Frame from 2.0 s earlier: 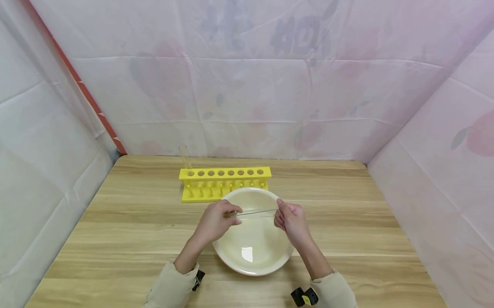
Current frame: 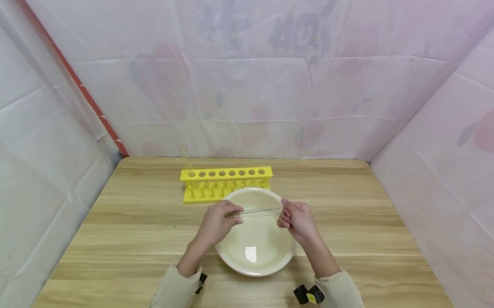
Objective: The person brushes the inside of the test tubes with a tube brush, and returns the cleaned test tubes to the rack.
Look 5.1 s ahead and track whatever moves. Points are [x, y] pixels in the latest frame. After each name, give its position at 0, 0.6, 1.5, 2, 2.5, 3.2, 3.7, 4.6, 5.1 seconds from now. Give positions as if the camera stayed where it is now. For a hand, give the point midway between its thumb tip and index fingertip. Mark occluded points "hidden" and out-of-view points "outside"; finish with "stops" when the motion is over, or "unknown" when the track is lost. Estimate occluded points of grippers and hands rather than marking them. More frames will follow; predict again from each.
clear glass test tube: [249, 213] [250, 212] [246, 212] [242, 212] [239, 214] [234, 216] [232, 215] [226, 217] [219, 218]
wire-handled tube brush: [263, 210] [265, 209] [262, 209] [262, 209] [262, 209] [262, 211] [266, 210] [273, 208] [280, 208]
left hand: [250, 218] [252, 218] [249, 219] [246, 218] [245, 220] [239, 223] [238, 222] [230, 223] [221, 223]
right hand: [295, 210] [298, 209] [300, 207] [302, 206] [307, 206] [312, 208] [317, 207] [328, 205] [334, 207]

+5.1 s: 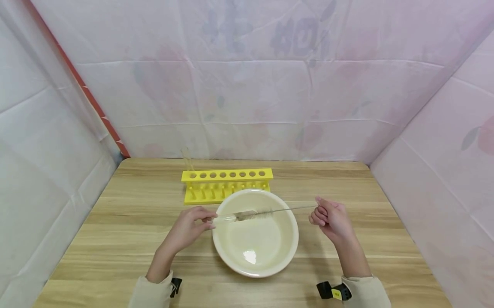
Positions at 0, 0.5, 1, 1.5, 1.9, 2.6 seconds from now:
clear glass test tube: [219, 219] [203, 213] [219, 214] [220, 215] [220, 214] [224, 218]
wire-handled tube brush: [280, 210] [305, 202] [291, 206] [288, 207] [286, 207] [278, 212]
left hand: [221, 224] [200, 220] [215, 221] [217, 221] [217, 221] [223, 223]
right hand: [334, 208] [361, 208] [346, 209] [342, 209] [339, 210] [329, 211]

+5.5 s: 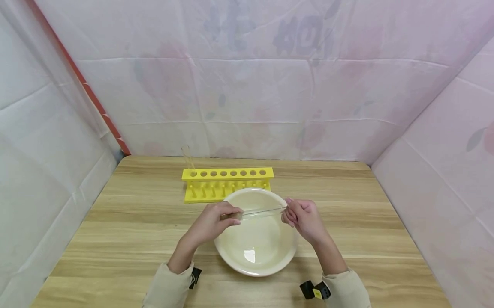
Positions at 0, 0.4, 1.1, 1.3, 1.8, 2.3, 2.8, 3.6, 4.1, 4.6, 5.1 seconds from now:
clear glass test tube: [245, 213] [232, 216] [227, 217] [226, 215] [222, 218] [218, 219] [213, 217] [195, 209] [217, 208] stops
wire-handled tube brush: [262, 210] [266, 211] [265, 211] [266, 209] [270, 210] [275, 210] [278, 208] [302, 202] [291, 202] stops
left hand: [249, 221] [235, 222] [232, 223] [231, 221] [226, 224] [221, 224] [216, 224] [193, 217] [213, 214] stops
right hand: [301, 212] [317, 208] [318, 209] [318, 206] [324, 209] [328, 207] [334, 208] [357, 209] [347, 207] [346, 205] [343, 208]

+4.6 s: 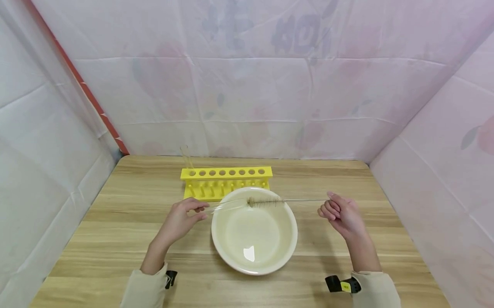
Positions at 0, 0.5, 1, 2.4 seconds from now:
clear glass test tube: [217, 208] [217, 209] [219, 212] [226, 212]
wire-handled tube brush: [289, 201] [286, 202] [285, 205] [271, 207]
left hand: [214, 214] [215, 215] [216, 218] [227, 219]
right hand: [345, 204] [341, 206] [338, 207] [321, 208]

